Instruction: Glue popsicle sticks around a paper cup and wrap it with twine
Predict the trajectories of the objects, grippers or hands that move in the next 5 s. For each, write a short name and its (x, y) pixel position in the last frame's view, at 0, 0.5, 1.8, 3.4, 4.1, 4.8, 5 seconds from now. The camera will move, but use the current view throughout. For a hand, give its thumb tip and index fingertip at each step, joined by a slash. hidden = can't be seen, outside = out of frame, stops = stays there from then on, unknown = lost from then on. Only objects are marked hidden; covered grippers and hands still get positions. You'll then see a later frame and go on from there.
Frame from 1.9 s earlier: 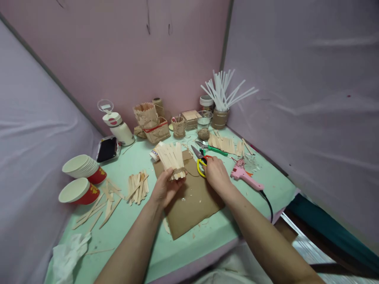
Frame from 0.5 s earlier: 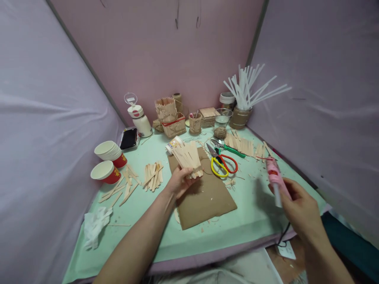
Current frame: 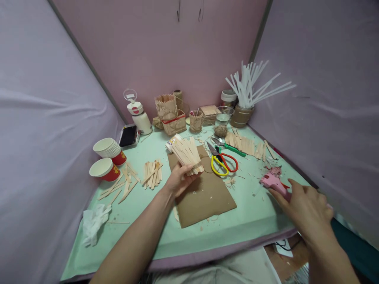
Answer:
paper cup covered in popsicle sticks: (188, 155) (198, 161) (204, 163) (199, 159) (200, 159) (203, 161) (202, 162)
pink hot glue gun: (274, 184) (276, 184) (276, 184) hidden (253, 190) stops
left hand: (194, 165)/(192, 153) (204, 172)/(199, 159) (208, 176)/(202, 160) (202, 168)/(201, 161) (203, 169)/(201, 162) (207, 171)/(203, 162) (207, 171)/(202, 161)
right hand: (269, 184)/(281, 180) (210, 177)/(206, 175) (219, 172)/(216, 175) unknown

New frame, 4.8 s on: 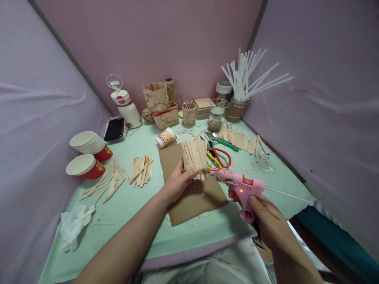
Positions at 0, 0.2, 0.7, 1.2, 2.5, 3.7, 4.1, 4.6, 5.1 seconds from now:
paper cup covered in popsicle sticks: (195, 158) (195, 158) (195, 158) (195, 158) (195, 158) (194, 155) (194, 157) (194, 159) (188, 152)
pink hot glue gun: (245, 190) (244, 189) (244, 189) (244, 189) (242, 190) (277, 185) stops
left hand: (199, 168)/(195, 158) (200, 169)/(195, 157) (199, 168)/(194, 157) (200, 168)/(194, 158) (199, 169)/(193, 157) (197, 166)/(195, 157) (197, 167)/(196, 158) (199, 171)/(191, 155) (188, 165)/(187, 149)
right hand: (246, 193)/(233, 195) (246, 193)/(234, 196) (245, 193)/(235, 194) (245, 193)/(235, 193) (244, 194)/(231, 195) (209, 175)/(201, 166) (212, 174)/(205, 166) (203, 170)/(207, 160) (200, 157)/(203, 148)

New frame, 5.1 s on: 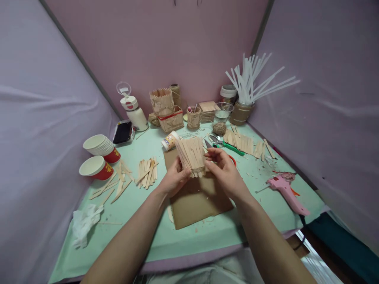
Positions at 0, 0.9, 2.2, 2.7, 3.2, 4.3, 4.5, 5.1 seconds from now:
paper cup covered in popsicle sticks: (192, 155) (193, 156) (180, 155) stops
left hand: (192, 168)/(191, 152) (201, 174)/(181, 149) (192, 167)/(175, 148) (188, 171)/(177, 147) (182, 170)/(168, 140) (130, 146)/(136, 147) (123, 147)/(133, 148) (117, 149)/(132, 151)
right hand: (204, 161)/(207, 152) (185, 164)/(194, 142) (188, 167)/(199, 135) (186, 172)/(186, 149) (193, 168)/(188, 151) (202, 151)/(204, 152) (208, 148)/(209, 149) (221, 146)/(220, 156)

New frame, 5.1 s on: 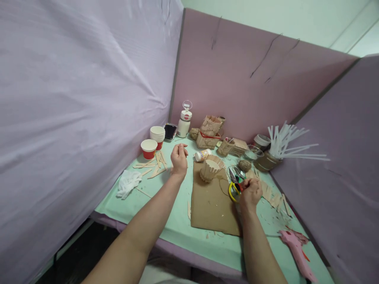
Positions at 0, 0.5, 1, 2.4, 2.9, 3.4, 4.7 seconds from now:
scissors with red and yellow handles: (235, 188) (235, 188) (237, 190) hidden (270, 189) stops
strand of jute twine: (221, 185) (221, 185) (221, 185) (221, 185) (226, 184) (228, 185) (236, 171)
left hand: (182, 141)/(187, 147) (192, 147)/(189, 147) (206, 158)/(198, 147) (205, 158)/(198, 149) (209, 163)/(201, 148) (211, 167)/(201, 149) (216, 177)/(206, 157)
right hand: (253, 177)/(248, 184) (248, 179)/(248, 174) (241, 168)/(239, 170) unknown

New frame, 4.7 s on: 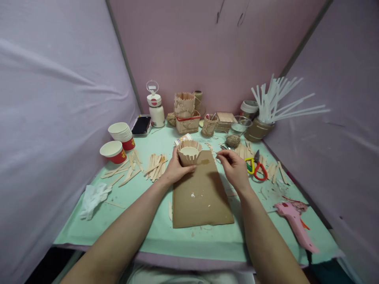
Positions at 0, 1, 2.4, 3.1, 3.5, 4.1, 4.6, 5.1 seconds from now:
paper cup covered in popsicle sticks: (189, 155) (194, 163) (189, 162) (196, 172) (206, 211) (198, 165) stops
strand of jute twine: (217, 155) (207, 162) (201, 164) (211, 166) (209, 184) (202, 168) (201, 162) (199, 163)
left hand: (196, 167)/(183, 146) (202, 174)/(193, 155) (191, 159)/(186, 150) (189, 163)/(202, 170) (210, 213)/(213, 199) (204, 171)/(196, 156) (199, 161)/(190, 153) (197, 159)/(193, 155)
right hand: (219, 155)/(217, 156) (209, 162)/(208, 165) (205, 165)/(205, 164) (214, 166)/(213, 172) (211, 176)/(212, 181) (210, 169)/(206, 167) (208, 162)/(207, 165) (205, 164)/(205, 168)

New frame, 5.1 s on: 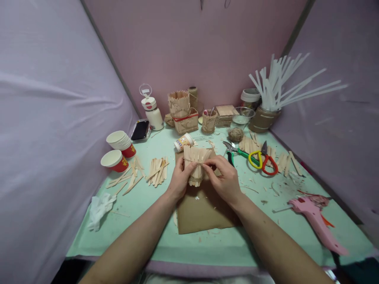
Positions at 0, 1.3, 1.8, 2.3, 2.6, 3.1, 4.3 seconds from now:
paper cup covered in popsicle sticks: (197, 164) (189, 161) (185, 160) (188, 161) (185, 159) (176, 156) (167, 153)
green-handled cutters: (235, 151) (235, 151) (235, 151) (235, 151) (235, 151) (217, 144) (215, 172)
strand of jute twine: (200, 163) (205, 152) (211, 143) (209, 141) (205, 140) (186, 147) (176, 143)
left hand: (196, 160)/(192, 155) (192, 160)/(191, 152) (187, 158)/(185, 151) (191, 159)/(187, 151) (188, 158)/(184, 151) (174, 151)/(176, 148) (160, 146)/(169, 141)
right hand: (205, 165)/(205, 169) (213, 148)/(210, 147) (220, 130)/(225, 135) (211, 129)/(213, 130) (207, 127)/(209, 126) (222, 144)/(225, 139) (229, 162)/(226, 159)

